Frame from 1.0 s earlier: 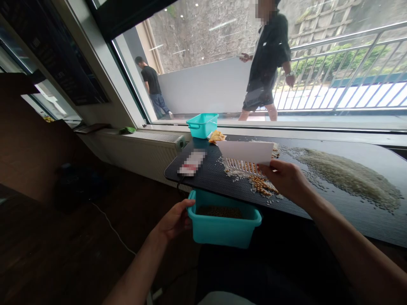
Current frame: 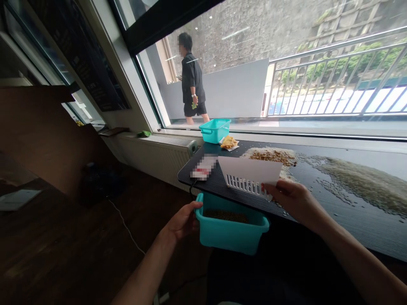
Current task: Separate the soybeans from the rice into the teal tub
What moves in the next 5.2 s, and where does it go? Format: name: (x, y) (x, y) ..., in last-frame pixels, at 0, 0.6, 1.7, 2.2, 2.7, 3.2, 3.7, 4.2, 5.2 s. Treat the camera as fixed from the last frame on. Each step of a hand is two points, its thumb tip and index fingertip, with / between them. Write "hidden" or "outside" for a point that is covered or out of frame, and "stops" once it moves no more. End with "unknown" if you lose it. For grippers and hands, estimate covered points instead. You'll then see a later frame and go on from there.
teal plastic tub with beans: (231, 225) (237, 231) (249, 237) (249, 237) (249, 237) (249, 236) (249, 236) (258, 241) (258, 241)
white slotted plastic sheet: (250, 176) (297, 170) hidden (291, 173) (318, 185) (317, 183) (305, 181) (348, 205) (317, 197)
pile of soybeans mixed with rice: (267, 158) (260, 174) hidden (263, 181) (266, 171) (265, 171) (261, 169) (269, 170) (262, 167)
left hand: (203, 202)/(194, 213) (207, 207)/(198, 219) (217, 209)/(207, 222) (217, 209)/(207, 221) (217, 209)/(208, 221) (217, 209)/(208, 221) (217, 208)/(207, 221) (225, 210)/(215, 221) (224, 210)/(214, 222)
right hand: (263, 186)/(262, 192) (309, 187)/(305, 192) unknown

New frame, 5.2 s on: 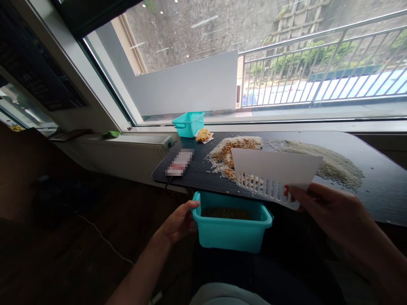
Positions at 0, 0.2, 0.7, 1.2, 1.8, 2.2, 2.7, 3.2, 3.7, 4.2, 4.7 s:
teal plastic tub with beans: (231, 223) (230, 222) (221, 220) stops
white slotted plastic sheet: (273, 175) (255, 173) (240, 167) (251, 164) (242, 170) (259, 169) (262, 164) (253, 161) (250, 164) stops
pile of soybeans mixed with rice: (230, 155) (237, 147) (239, 146) (234, 145) (237, 147) (233, 146) (226, 158) (223, 156) (232, 145) (237, 144) (238, 143)
left hand: (200, 201)/(191, 214) (199, 201)/(190, 215) (191, 201)/(183, 216) stops
right hand: (287, 188)/(287, 195) (267, 189)/(265, 194) (256, 181)/(252, 184) (266, 178)/(266, 185) (256, 182)/(256, 189) (269, 185)/(268, 189) (271, 179)/(270, 183) (261, 174)/(261, 179) (258, 176)/(258, 182) (258, 178)/(259, 185) (258, 176)/(258, 182)

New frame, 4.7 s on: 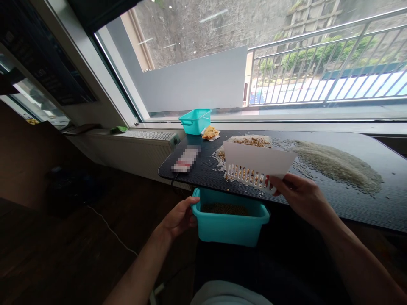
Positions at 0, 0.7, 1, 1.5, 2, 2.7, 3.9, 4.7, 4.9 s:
teal plastic tub with beans: (230, 219) (230, 219) (230, 217) (230, 218) (229, 218) (229, 218) (243, 223) (269, 231) (271, 231)
white slotted plastic sheet: (257, 164) (258, 163) (257, 166) (254, 168) (254, 168) (254, 173) (254, 156) (292, 156) (302, 161)
pile of soybeans mixed with rice: (247, 142) (246, 141) (246, 142) (247, 144) (246, 144) (246, 147) (247, 142) (244, 153) (244, 153)
left hand: (200, 198)/(192, 209) (200, 198)/(192, 209) (200, 198)/(192, 210) (200, 198)/(192, 210) (200, 198)/(192, 210) (199, 198)/(191, 211) (212, 200)/(204, 211) (227, 207)/(222, 218) (231, 208)/(225, 220)
right hand: (267, 176)/(267, 183) (268, 176)/(267, 183) (268, 180)/(269, 186) (266, 180)/(264, 185) (267, 181)/(265, 185) (266, 186)/(264, 190) (269, 166)/(269, 167) (301, 171)/(297, 176) (313, 180)/(310, 183)

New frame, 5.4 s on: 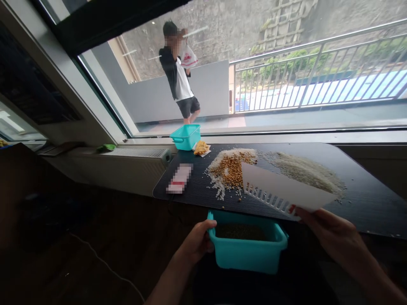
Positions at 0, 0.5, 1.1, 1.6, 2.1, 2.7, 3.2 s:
teal plastic tub with beans: (246, 242) (248, 245) (253, 244) (266, 245) (267, 245) (268, 251) (271, 252)
white slotted plastic sheet: (283, 191) (266, 204) (277, 199) (293, 177) (287, 187) (291, 188) (301, 193)
left hand: (216, 220)/(209, 232) (216, 222)/(208, 235) (220, 221)/(214, 234) (230, 222)/(223, 237) (229, 221)/(223, 235) (232, 224)/(225, 238) (233, 225)/(226, 239)
right hand: (294, 212)/(292, 205) (283, 222)/(277, 216) (294, 218)/(286, 212) (303, 194)/(301, 195) (292, 202)/(289, 200) (302, 209)/(299, 206) (314, 216)/(310, 212)

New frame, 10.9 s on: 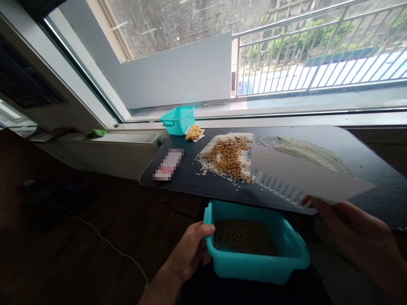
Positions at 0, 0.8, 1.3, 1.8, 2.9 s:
teal plastic tub with beans: (253, 243) (250, 243) (245, 239) (244, 237) (260, 245)
white slotted plastic sheet: (302, 180) (286, 180) (271, 179) (277, 184) (295, 176)
right hand: (311, 201)/(307, 197) (299, 200)/(295, 197) (283, 198)/(277, 194) (291, 205)/(285, 201) (306, 197)/(303, 195)

